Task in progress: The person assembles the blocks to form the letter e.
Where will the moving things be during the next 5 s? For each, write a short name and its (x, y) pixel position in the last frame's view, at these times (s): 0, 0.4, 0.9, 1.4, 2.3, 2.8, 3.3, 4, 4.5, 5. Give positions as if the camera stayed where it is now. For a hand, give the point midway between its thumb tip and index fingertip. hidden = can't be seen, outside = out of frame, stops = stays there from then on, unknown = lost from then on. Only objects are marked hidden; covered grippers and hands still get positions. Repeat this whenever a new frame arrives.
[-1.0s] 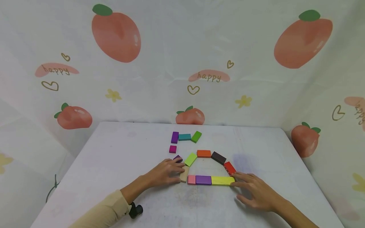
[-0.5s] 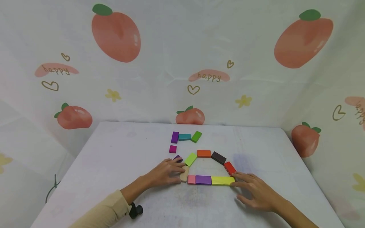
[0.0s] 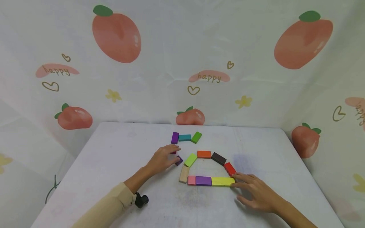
purple rectangular block: (175, 137) (175, 137) (175, 137) (175, 137) (170, 139) (175, 161) (172, 174) (171, 180) (172, 188) (178, 195)
left hand: (178, 155) (174, 139) (173, 137) (172, 136) (165, 138) (169, 160) (168, 173) (168, 181) (169, 193) (175, 197)

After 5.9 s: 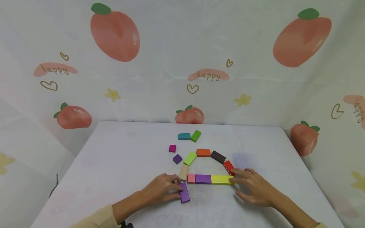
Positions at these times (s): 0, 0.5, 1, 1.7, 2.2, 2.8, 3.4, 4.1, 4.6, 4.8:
left hand: (181, 196) (182, 196) (183, 196) (182, 190) (180, 145) (179, 135) (179, 135) (177, 134) stops

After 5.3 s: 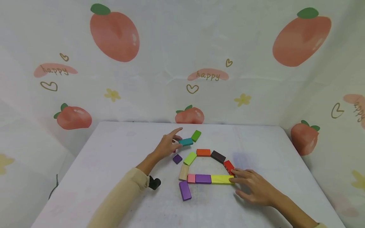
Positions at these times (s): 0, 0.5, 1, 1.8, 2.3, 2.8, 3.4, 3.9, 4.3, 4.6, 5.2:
teal rectangular block: (186, 142) (199, 157) (205, 180) (201, 201) (199, 206) (198, 208) stops
left hand: (181, 137) (195, 153) (201, 174) (199, 195) (198, 199) (196, 201) (195, 202) (195, 202) (195, 171) (192, 144) (192, 132)

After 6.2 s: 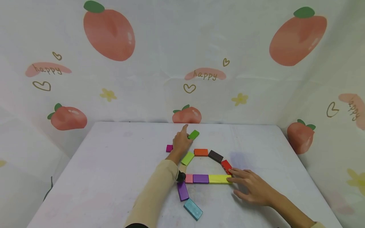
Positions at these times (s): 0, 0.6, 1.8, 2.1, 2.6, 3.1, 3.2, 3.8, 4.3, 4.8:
green rectangular block: (194, 135) (193, 137) (202, 165) (210, 177) (218, 200) (216, 212) (216, 215) (215, 218) stops
left hand: (188, 132) (188, 133) (198, 160) (205, 171) (213, 193) (214, 206) (214, 209) (213, 213) stops

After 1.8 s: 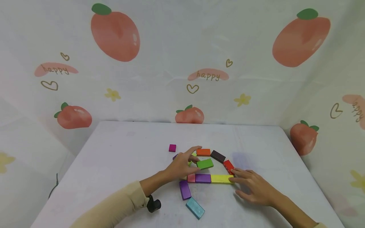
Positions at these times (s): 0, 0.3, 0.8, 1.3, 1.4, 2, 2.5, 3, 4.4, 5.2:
green rectangular block: (205, 164) (212, 176) (220, 199) (218, 211) (218, 213) (217, 217) stops
left hand: (200, 159) (208, 171) (215, 192) (216, 205) (216, 208) (215, 212) (213, 212) (213, 212) (176, 155) (179, 156)

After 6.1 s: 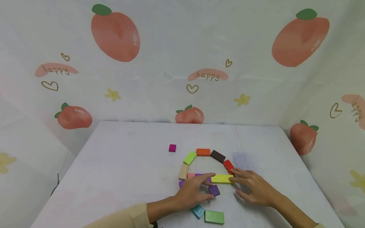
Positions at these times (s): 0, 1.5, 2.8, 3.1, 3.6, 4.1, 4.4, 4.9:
small dark purple square block: (214, 191) (230, 212) (229, 217) stops
left hand: (214, 187) (229, 216) (224, 219) (213, 194) (180, 152) (168, 144) stops

